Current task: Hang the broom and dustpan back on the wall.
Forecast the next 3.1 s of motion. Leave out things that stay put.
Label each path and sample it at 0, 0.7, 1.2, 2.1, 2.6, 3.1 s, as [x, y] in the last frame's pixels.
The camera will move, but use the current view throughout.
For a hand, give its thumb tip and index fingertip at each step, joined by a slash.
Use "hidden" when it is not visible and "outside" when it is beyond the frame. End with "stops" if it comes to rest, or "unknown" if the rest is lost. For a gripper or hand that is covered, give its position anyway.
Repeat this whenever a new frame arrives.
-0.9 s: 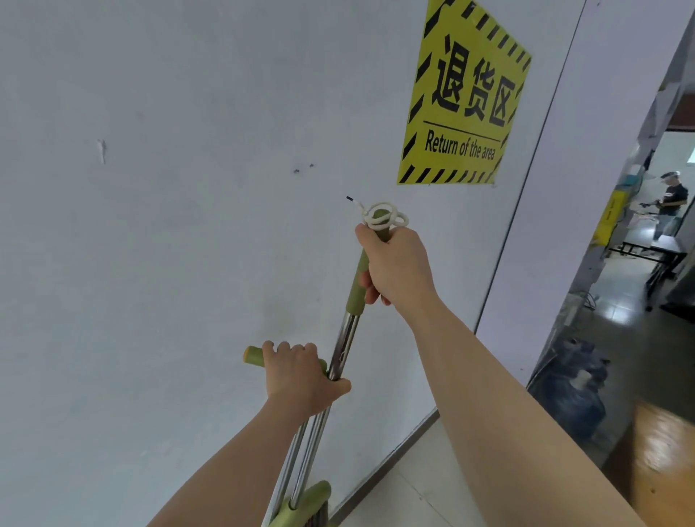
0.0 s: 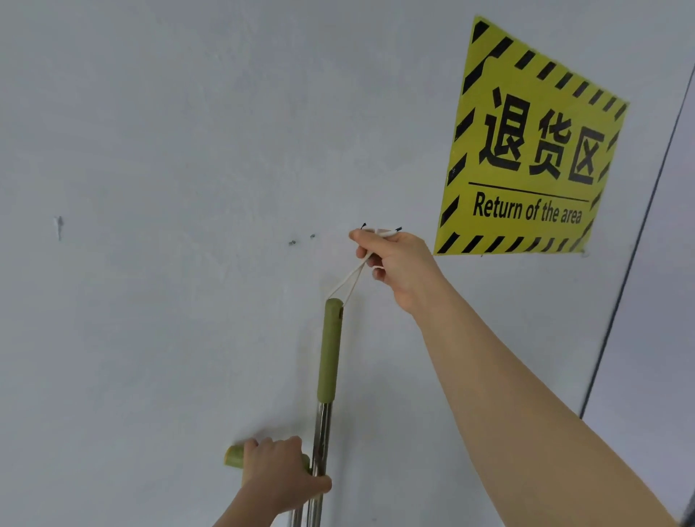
green and chrome mop with white cord loop: [324, 418] [278, 425] [269, 426] [290, 407] [286, 417] [292, 421]
left hand: [326, 477]/[299, 463] [282, 492]/[254, 480] [277, 485]/[253, 484] [271, 262]/[281, 283] [273, 267]/[279, 291] [277, 294]/[280, 300]
right hand: [351, 235]/[353, 243] [300, 229]/[290, 241] [307, 246]/[289, 234] [302, 230]/[300, 226] [299, 241]/[299, 252] [295, 267]/[299, 268]

